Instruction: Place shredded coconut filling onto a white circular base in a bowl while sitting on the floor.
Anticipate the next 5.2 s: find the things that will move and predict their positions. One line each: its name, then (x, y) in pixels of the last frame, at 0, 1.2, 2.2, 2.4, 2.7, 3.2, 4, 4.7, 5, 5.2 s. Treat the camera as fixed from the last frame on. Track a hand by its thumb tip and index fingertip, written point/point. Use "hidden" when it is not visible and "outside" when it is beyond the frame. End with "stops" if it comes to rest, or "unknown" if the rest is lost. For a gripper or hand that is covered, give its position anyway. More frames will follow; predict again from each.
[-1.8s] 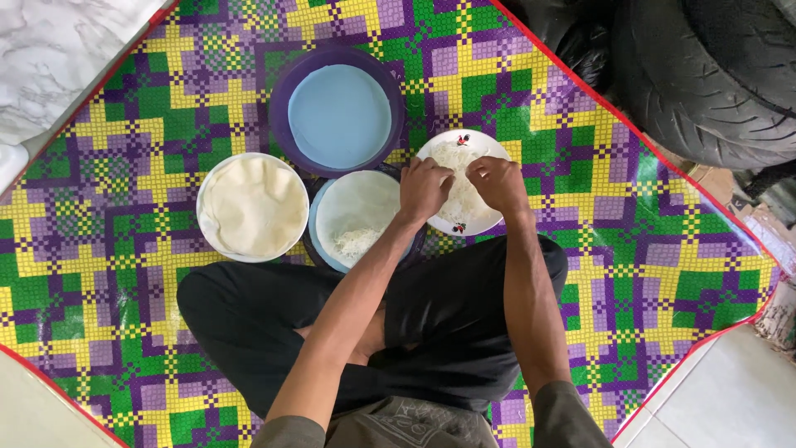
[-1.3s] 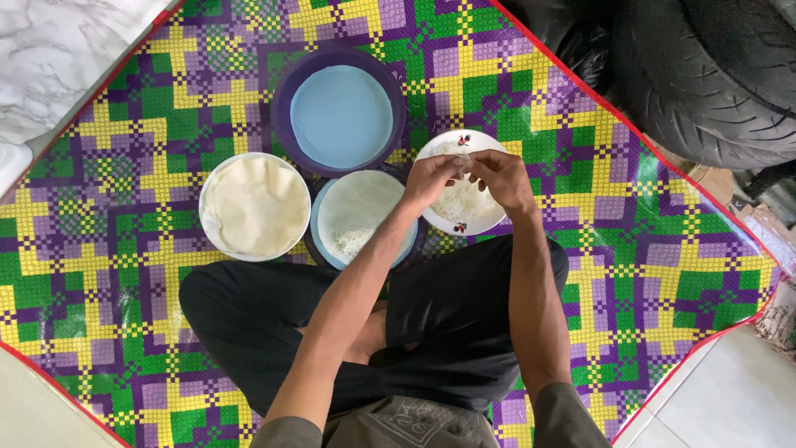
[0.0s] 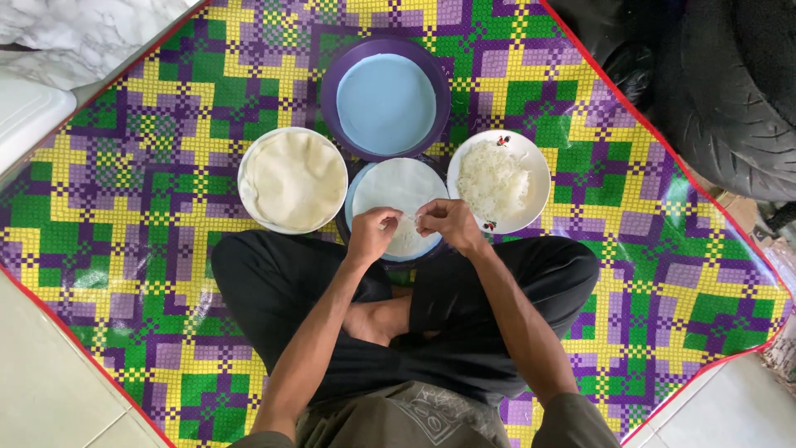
pinch of shredded coconut: (407, 227) (402, 231) (383, 219) (379, 217) (379, 217) (379, 217) (379, 217) (379, 217) (379, 217) hidden
left hand: (395, 219)/(403, 212) (391, 224)/(400, 201) (423, 203)/(424, 199) (437, 189)/(439, 178) (450, 173)/(451, 165) (455, 167)/(451, 170) (480, 164)/(482, 157) (470, 178)/(471, 170) (478, 170)/(482, 162) (481, 169)/(486, 158)
right hand: (417, 220)/(415, 216) (409, 222)/(404, 216) (462, 182)/(457, 173) (454, 182)/(460, 176) (458, 178)/(461, 178) (473, 187)/(473, 173) (493, 166)/(492, 163) (483, 172)/(484, 168) (503, 165)/(503, 159) (505, 163)/(505, 159)

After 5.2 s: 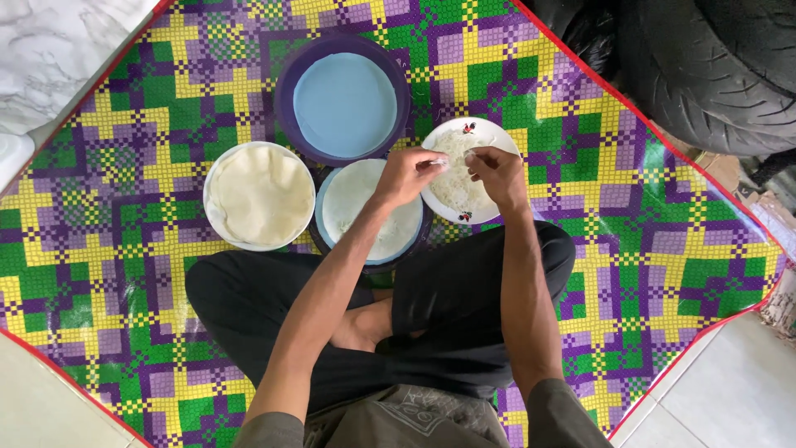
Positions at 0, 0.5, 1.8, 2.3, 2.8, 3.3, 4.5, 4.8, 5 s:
pinch of shredded coconut: (455, 162) (378, 220) (368, 234) (370, 230) (373, 231) (377, 231) hidden hidden hidden
left hand: (443, 168)/(448, 156) (363, 222)/(373, 207) (359, 233)/(358, 233) (353, 241)/(363, 228) (360, 237)/(365, 232) (368, 240)/(369, 229) (422, 206)/(417, 205) (458, 176)/(456, 170) (462, 172)/(459, 167)
right hand: (469, 158)/(469, 153) (395, 217)/(390, 212) (375, 230)/(371, 229) (389, 226)/(379, 216) (384, 231)/(382, 229) (388, 235)/(383, 231) (474, 171)/(470, 163) (468, 174)/(466, 171) (469, 166)/(467, 166)

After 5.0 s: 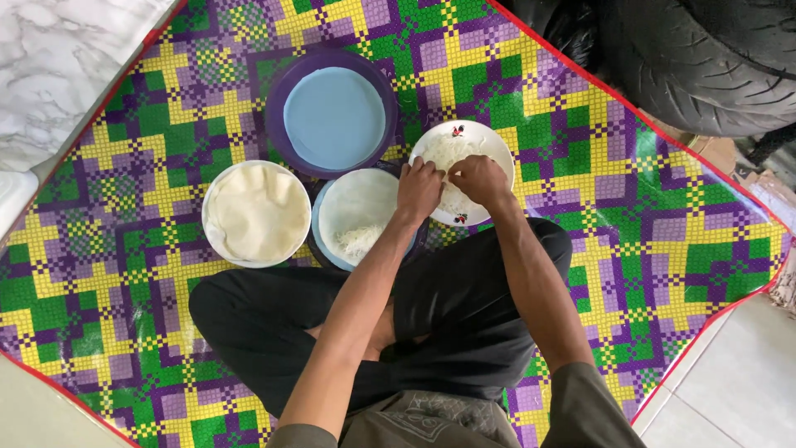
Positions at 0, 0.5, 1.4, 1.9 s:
pinch of shredded coconut: (445, 178) (443, 171) (360, 246) (360, 248)
left hand: (445, 181)/(442, 177) (430, 169)/(433, 165) (345, 249)/(350, 243) (347, 255)/(347, 244)
right hand: (452, 176)/(450, 175) (456, 170)/(454, 164) (374, 243)/(369, 240) (372, 244)/(374, 242)

